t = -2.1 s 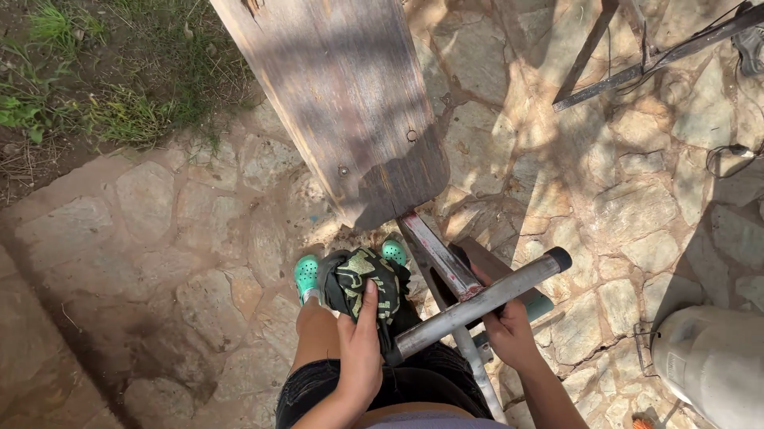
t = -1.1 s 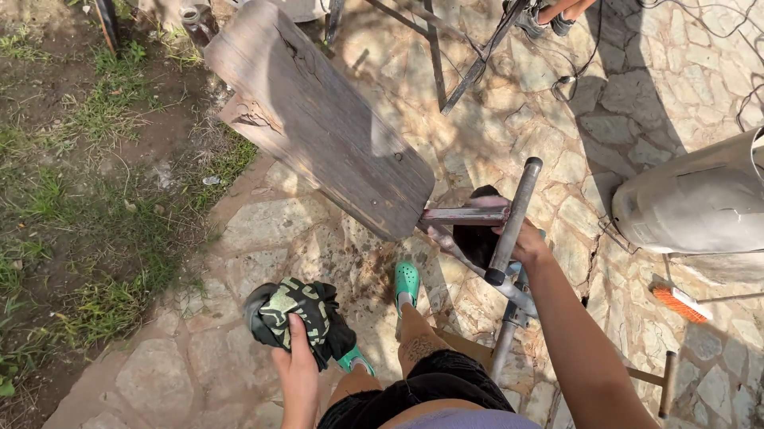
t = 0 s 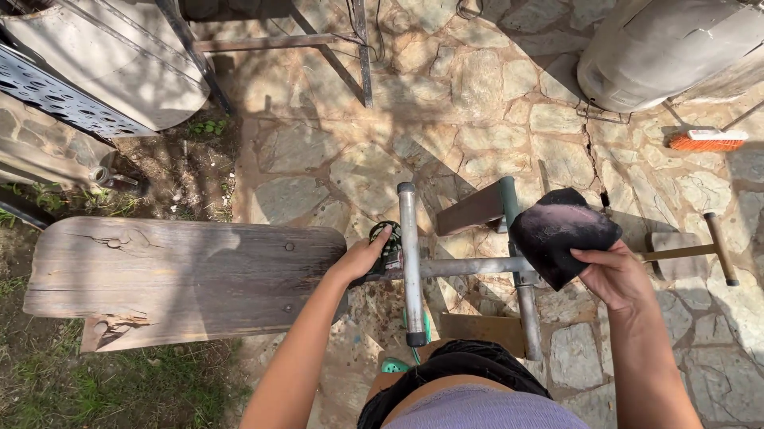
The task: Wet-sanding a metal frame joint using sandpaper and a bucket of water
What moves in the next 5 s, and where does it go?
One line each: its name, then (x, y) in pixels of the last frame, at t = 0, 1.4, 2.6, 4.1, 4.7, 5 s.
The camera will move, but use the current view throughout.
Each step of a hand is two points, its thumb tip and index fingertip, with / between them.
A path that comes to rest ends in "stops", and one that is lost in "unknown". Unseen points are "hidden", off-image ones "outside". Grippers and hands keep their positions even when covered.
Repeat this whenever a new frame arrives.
dark camouflage-print rag: (384, 242) outside (393, 198) (353, 216) (357, 209) (355, 216)
black sandpaper sheet: (561, 235) (272, 399) (363, 272) (351, 266) stops
left hand: (387, 224)/(381, 244) (256, 424)/(258, 397) (373, 264)/(363, 268) (351, 248)/(354, 262) (334, 256)/(345, 266) (344, 253)/(348, 258)
right hand: (574, 256)/(574, 226) (307, 385)/(298, 378) (394, 187)/(413, 196) (343, 214)/(367, 212) (349, 206)/(371, 203) (347, 213)/(369, 207)

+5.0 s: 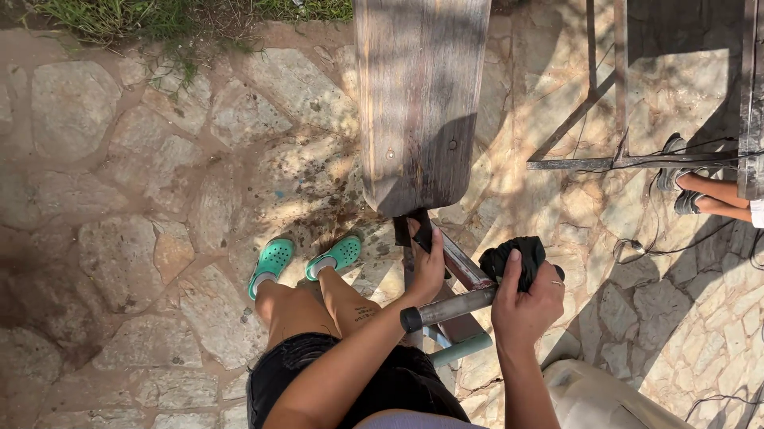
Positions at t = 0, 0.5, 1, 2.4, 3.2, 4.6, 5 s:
black sandpaper sheet: (413, 228) (412, 233) (423, 234) (419, 227) (420, 230) (423, 234) (431, 241)
left hand: (440, 232)/(418, 221) (442, 248)/(430, 263) (449, 251)/(425, 227) (440, 232)/(420, 219) (443, 234)/(419, 229) (447, 242)/(431, 229) (456, 250)/(439, 230)

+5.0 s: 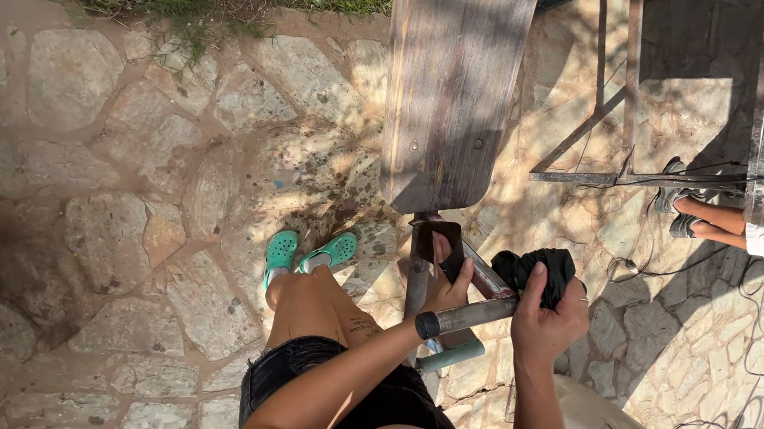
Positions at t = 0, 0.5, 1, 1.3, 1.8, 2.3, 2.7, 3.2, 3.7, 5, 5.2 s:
dark camouflage-print rag: (536, 272) (537, 266) (518, 255) (522, 258) stops
black sandpaper sheet: (439, 244) (377, 241) (447, 254) (456, 252) (462, 244) (454, 261) (460, 241) (453, 259) (456, 252) (449, 266) (455, 268)
left hand: (467, 255)/(448, 233) (381, 240)/(393, 246) (467, 314)/(460, 266) (472, 308)/(479, 277) (460, 292)/(479, 273) (465, 303)/(473, 274) (469, 294)/(481, 262) (465, 306)/(475, 276) (462, 308)/(469, 253) (463, 329)/(476, 278) (471, 308)/(478, 277)
right hand: (541, 268)/(546, 290) (553, 260)/(552, 271) (534, 253)/(534, 261) (533, 255)/(534, 270) (530, 255)/(533, 258) (525, 257)/(536, 253) (526, 256)/(537, 250) (527, 257)/(536, 252) (527, 256)/(542, 250) (529, 258)/(533, 255) (530, 258)/(532, 258)

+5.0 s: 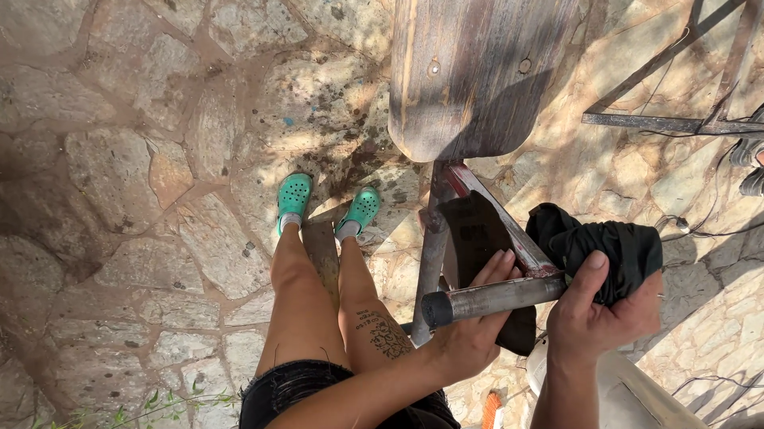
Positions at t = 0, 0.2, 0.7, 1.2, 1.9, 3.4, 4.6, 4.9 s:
black sandpaper sheet: (480, 244) (488, 248) (457, 222) (455, 217) (467, 243) (449, 206) (471, 228) (472, 234)
left hand: (489, 322)/(516, 269) (504, 300)/(518, 265) (491, 265)/(496, 234) (503, 277)/(494, 231) (482, 276)/(495, 240) (456, 238)/(458, 184) (474, 274)/(480, 219) (474, 282)/(481, 229)

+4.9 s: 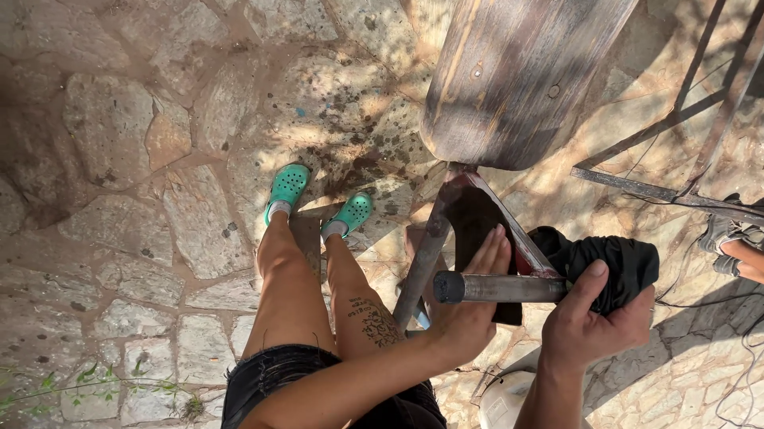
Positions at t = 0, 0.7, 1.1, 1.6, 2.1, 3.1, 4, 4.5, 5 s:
black sandpaper sheet: (480, 236) (471, 222) (443, 199) (442, 197) (459, 217) (471, 222) (491, 249) (501, 245) (478, 233)
left hand: (471, 285)/(493, 229) (488, 263)/(496, 224) (456, 251)/(475, 200) (455, 247)/(464, 187) (471, 253)/(480, 198) (497, 288)/(506, 246) (496, 299)/(522, 276) (508, 297)/(532, 279) (508, 295)/(514, 257)
right hand: (606, 264)/(617, 260) (607, 270)/(616, 262) (603, 266)/(612, 259) (602, 267)/(625, 258) (607, 270)/(600, 274) (609, 278)/(607, 272) stops

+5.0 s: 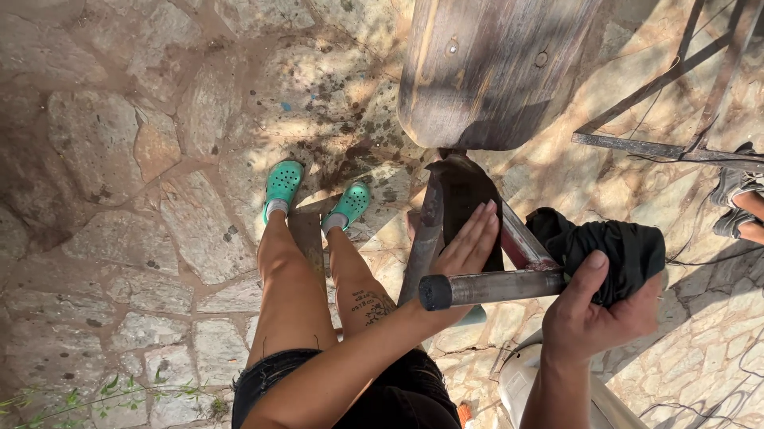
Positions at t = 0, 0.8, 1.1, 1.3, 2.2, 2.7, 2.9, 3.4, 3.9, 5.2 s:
black sandpaper sheet: (468, 214) (482, 231) (476, 227) (484, 231) (473, 215) (459, 208) (447, 194) (434, 187) (439, 185) (486, 239)
left hand: (504, 277)/(506, 237) (483, 296)/(504, 245) (491, 281)/(510, 236) (500, 285)/(505, 230) (477, 278)/(490, 208) (497, 271)/(486, 200) (459, 245)/(465, 175) (455, 234)/(452, 169) (455, 232)/(459, 166) (500, 299)/(504, 251)

